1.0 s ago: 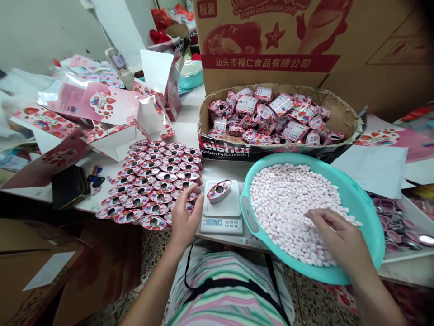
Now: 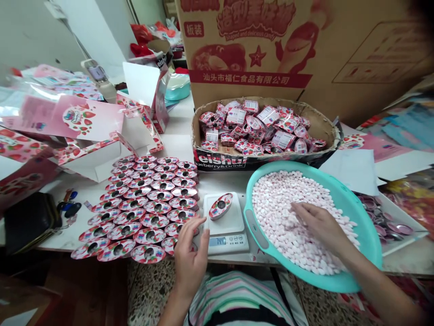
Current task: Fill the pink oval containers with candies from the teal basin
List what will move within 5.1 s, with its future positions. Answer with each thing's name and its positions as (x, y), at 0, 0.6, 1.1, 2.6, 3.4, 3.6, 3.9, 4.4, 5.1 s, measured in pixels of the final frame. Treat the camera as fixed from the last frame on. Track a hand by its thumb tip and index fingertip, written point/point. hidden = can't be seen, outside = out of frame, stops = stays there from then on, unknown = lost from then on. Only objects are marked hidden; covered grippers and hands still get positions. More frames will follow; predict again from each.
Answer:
handful of pale pink candies: (294, 217) (275, 197) (229, 190) hidden hidden hidden hidden hidden hidden
left hand: (205, 232)/(206, 221) (203, 234)/(206, 223) (193, 235)/(198, 225) (192, 239)/(196, 229) (195, 240)/(200, 229) (196, 239)/(201, 229) (197, 239)/(202, 229) (192, 240)/(196, 230) (191, 236)/(196, 228)
right hand: (292, 206)/(296, 216) (270, 180)/(275, 186) (231, 171)/(230, 180) (241, 168)/(244, 180) (253, 169)/(259, 182) (255, 169)/(260, 182) (238, 169)/(240, 181) (224, 174)/(222, 187) (226, 173)/(219, 192)

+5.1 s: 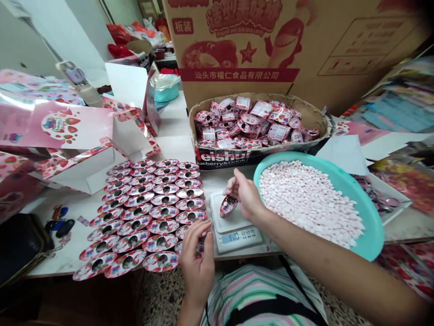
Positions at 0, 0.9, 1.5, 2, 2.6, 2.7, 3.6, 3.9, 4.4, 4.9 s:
handful of pale pink candies: hidden hidden (282, 182) (239, 182) (232, 185) (232, 186) (237, 181) hidden hidden hidden
right hand: (235, 168)/(231, 187) (269, 200)/(270, 202) (272, 171)/(279, 176) (234, 167)/(240, 174) (230, 168)/(233, 181) (230, 168)/(233, 181) (235, 162)/(239, 176) (267, 155)/(273, 168) (251, 191)/(250, 192) (226, 206)/(226, 207)

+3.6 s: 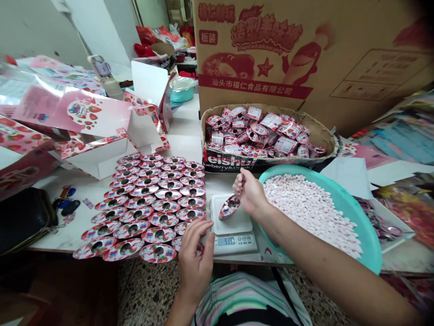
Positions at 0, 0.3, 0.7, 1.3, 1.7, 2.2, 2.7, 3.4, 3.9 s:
pink oval container: (229, 208) (229, 208) (229, 208) (229, 208) (229, 208) (229, 208) (229, 208) (249, 193) (277, 178)
left hand: (210, 236)/(214, 226) (210, 235)/(213, 225) (224, 217)/(224, 206) (202, 234)/(204, 223) (202, 235)/(204, 224) (214, 226)/(217, 216) (223, 220)/(223, 211) (249, 196)/(255, 181) (273, 180)/(287, 168)
right hand: (241, 167)/(243, 181) (273, 164)/(277, 178) (253, 197)/(252, 198) (226, 208)/(227, 209) (260, 188)/(260, 188) (314, 201)/(314, 205) (309, 217)/(305, 219) (319, 217)/(312, 220) (329, 220)/(321, 226)

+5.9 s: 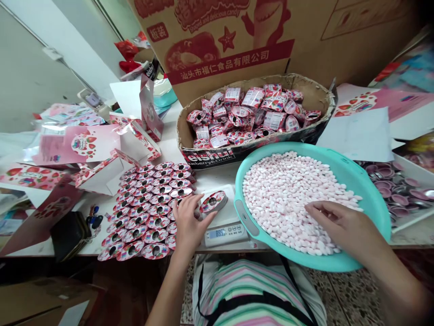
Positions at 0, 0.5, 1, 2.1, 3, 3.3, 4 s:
pink oval container: (213, 204) (213, 203) (208, 196) (241, 176) (212, 188) (208, 200) (215, 202)
left hand: (214, 211)/(205, 197) (212, 211)/(205, 198) (211, 201)/(207, 189) (244, 183)/(235, 169) (219, 196)/(210, 185) (214, 205)/(207, 196) (221, 210)/(208, 196)

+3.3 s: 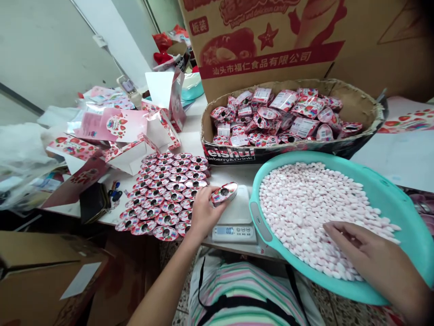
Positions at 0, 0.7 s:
left hand: (228, 200)/(222, 191) (234, 207)/(224, 191)

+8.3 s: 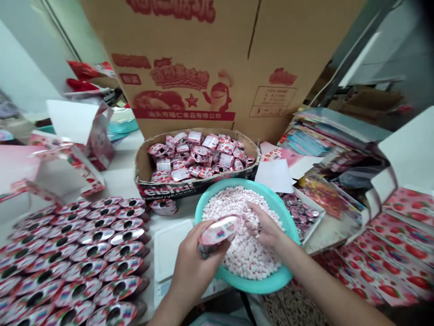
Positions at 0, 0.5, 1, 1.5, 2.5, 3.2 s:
pink oval container: (219, 235) (216, 228) (233, 229) (245, 233) (241, 228) (241, 229)
handful of pale pink candies: (252, 222) (255, 216) (261, 211) (255, 211) (246, 216) (243, 211)
left hand: (227, 240)/(219, 223) (222, 225)/(211, 212) (241, 236)/(232, 220) (244, 244)/(248, 223) (245, 238)/(243, 217) (246, 238)/(244, 219)
right hand: (245, 203)/(246, 211) (250, 204)/(248, 204) (256, 198)/(257, 199) (252, 196)/(252, 198) (246, 193)/(245, 204) (247, 193)/(247, 206)

